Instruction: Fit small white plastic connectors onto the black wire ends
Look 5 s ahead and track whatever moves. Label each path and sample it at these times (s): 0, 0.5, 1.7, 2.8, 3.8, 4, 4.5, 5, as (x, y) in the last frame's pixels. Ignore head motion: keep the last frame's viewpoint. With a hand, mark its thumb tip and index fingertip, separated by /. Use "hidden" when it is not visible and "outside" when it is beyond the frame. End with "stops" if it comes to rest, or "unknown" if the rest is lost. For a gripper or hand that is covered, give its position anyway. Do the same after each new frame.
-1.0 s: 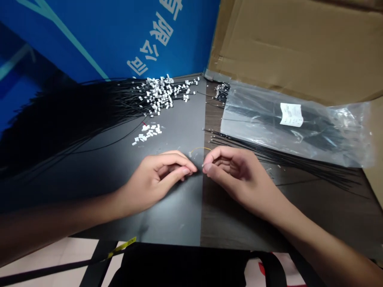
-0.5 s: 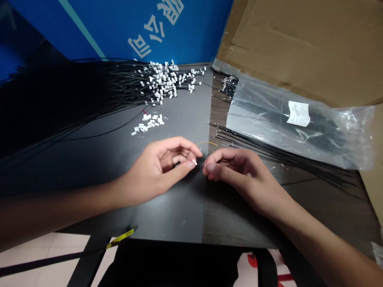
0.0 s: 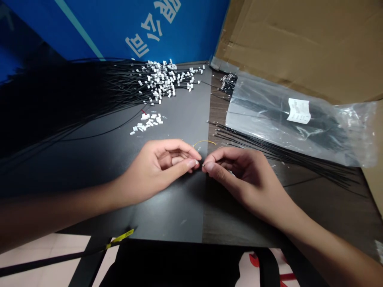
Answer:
thin black wire: (290, 186) (287, 187) (283, 187) (286, 188) (285, 191) (289, 194) (290, 196) (289, 197)
left hand: (198, 167)/(201, 162) (199, 167)/(200, 164) (199, 174)/(198, 165) (201, 166)/(203, 159) (199, 175)/(203, 169) (199, 175)/(203, 169) (202, 176)/(201, 171) (204, 173)/(204, 169)

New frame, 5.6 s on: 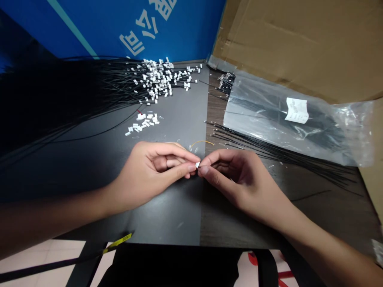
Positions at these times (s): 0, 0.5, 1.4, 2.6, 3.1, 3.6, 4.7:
small white plastic connector: (197, 164) (199, 169) (174, 138) hidden hidden hidden hidden
thin black wire: (295, 202) (296, 201) (237, 199) (55, 102) hidden hidden hidden
small white plastic connector: hidden hidden hidden hidden (126, 132) hidden (188, 155)
thin black wire: hidden hidden hidden (317, 159) hidden hidden (228, 175)
left hand: (198, 171)/(204, 165) (198, 175)/(203, 170) (182, 140)/(173, 142) (133, 53)/(134, 54) (127, 132)/(128, 134) (116, 136)/(124, 149) (190, 157)/(202, 155)
right hand: (190, 178)/(198, 182) (191, 178)/(200, 182) (221, 132)/(217, 130) (239, 111)/(232, 114) unknown

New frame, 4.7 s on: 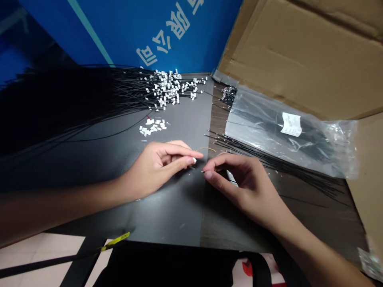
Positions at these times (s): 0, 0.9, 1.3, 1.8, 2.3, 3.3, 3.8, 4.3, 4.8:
small white plastic connector: (194, 160) (196, 166) (197, 167) (198, 169) (200, 172) (201, 173) (202, 172) (202, 170) (201, 173)
thin black wire: (230, 180) (286, 197) (286, 195) (283, 196) (280, 196) (277, 195) (276, 195) (284, 196) (286, 198)
left hand: (196, 162)/(207, 161) (199, 174)/(200, 165) (196, 170)/(200, 169) (199, 175)/(200, 173) (198, 173)/(207, 175) (199, 176)/(206, 177) (201, 179)/(211, 181) (198, 172)/(210, 167) (198, 173)/(208, 176)
right hand: (204, 174)/(205, 180) (203, 177)/(206, 180) (203, 175)/(207, 179) (203, 176)/(205, 181) (201, 179)/(203, 182) (201, 182)/(203, 184) (201, 183)/(204, 186) (198, 178)/(202, 182) (194, 180)/(202, 184)

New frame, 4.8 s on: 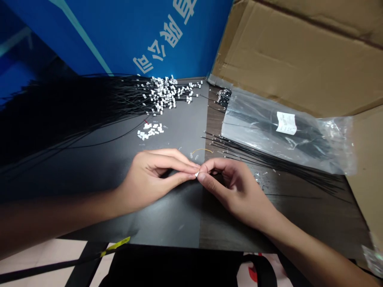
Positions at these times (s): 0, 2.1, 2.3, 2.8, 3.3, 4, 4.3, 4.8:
thin black wire: (278, 195) hidden (78, 103) hidden hidden hidden hidden hidden
thin black wire: hidden hidden hidden (249, 143) (256, 155) (247, 166) (244, 171) (247, 169)
right hand: (190, 181)/(198, 185) (229, 147)/(228, 153) (235, 138)/(231, 145) (241, 134)/(235, 138) (227, 149)/(229, 145) (219, 157)/(218, 157) (213, 163)/(212, 164) (218, 160)/(217, 159)

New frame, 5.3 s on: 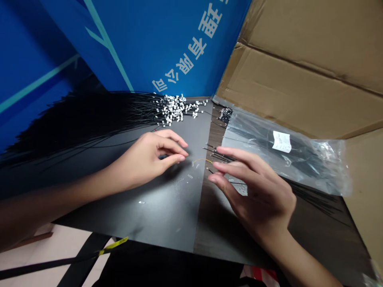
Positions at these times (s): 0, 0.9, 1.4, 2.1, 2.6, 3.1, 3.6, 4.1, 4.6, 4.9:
small white plastic connector: hidden (196, 174) (197, 174) (197, 178) (197, 179) (199, 182) (199, 180) (200, 179) (198, 182) (198, 181)
thin black wire: (236, 183) (267, 208) (267, 209) (268, 212) (268, 212) (267, 211) (266, 209) (265, 207) stops
left hand: (185, 158)/(190, 160) (201, 179)/(202, 173) (201, 181)/(201, 174) (198, 184)/(204, 178) (197, 183)/(205, 179) (198, 187)/(205, 182) (197, 188)/(205, 187) (200, 185)/(204, 179) (201, 191)/(199, 184) (201, 190)/(201, 183)
right hand: (215, 175)/(213, 170) (201, 180)/(199, 186) (201, 179)/(200, 185) (200, 185)/(200, 190) (200, 187)/(201, 191) (201, 190)/(200, 194) (203, 195)/(203, 198) (198, 187)/(200, 192) (192, 186)/(196, 192) (193, 185)/(197, 192)

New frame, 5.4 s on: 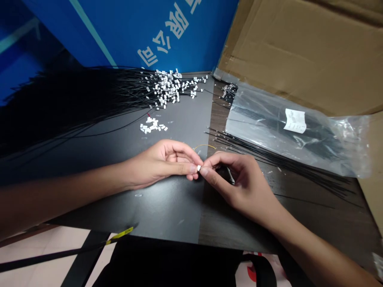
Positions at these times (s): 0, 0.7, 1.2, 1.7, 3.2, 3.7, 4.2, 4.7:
small white plastic connector: hidden hidden hidden hidden hidden (150, 123) (166, 124) (171, 124)
thin black wire: hidden hidden hidden hidden (225, 130) (254, 131) (306, 131) (309, 229)
left hand: (206, 179)/(202, 168) (206, 179)/(203, 173) (203, 179)/(204, 173) (207, 173)/(206, 167) outside (148, 121)/(151, 125) (163, 128)/(167, 136) (161, 132)/(168, 136)
right hand: (193, 175)/(195, 181) (199, 179)/(197, 185) (200, 178)/(195, 183) (201, 172)/(196, 179) (220, 124)/(213, 129) unknown

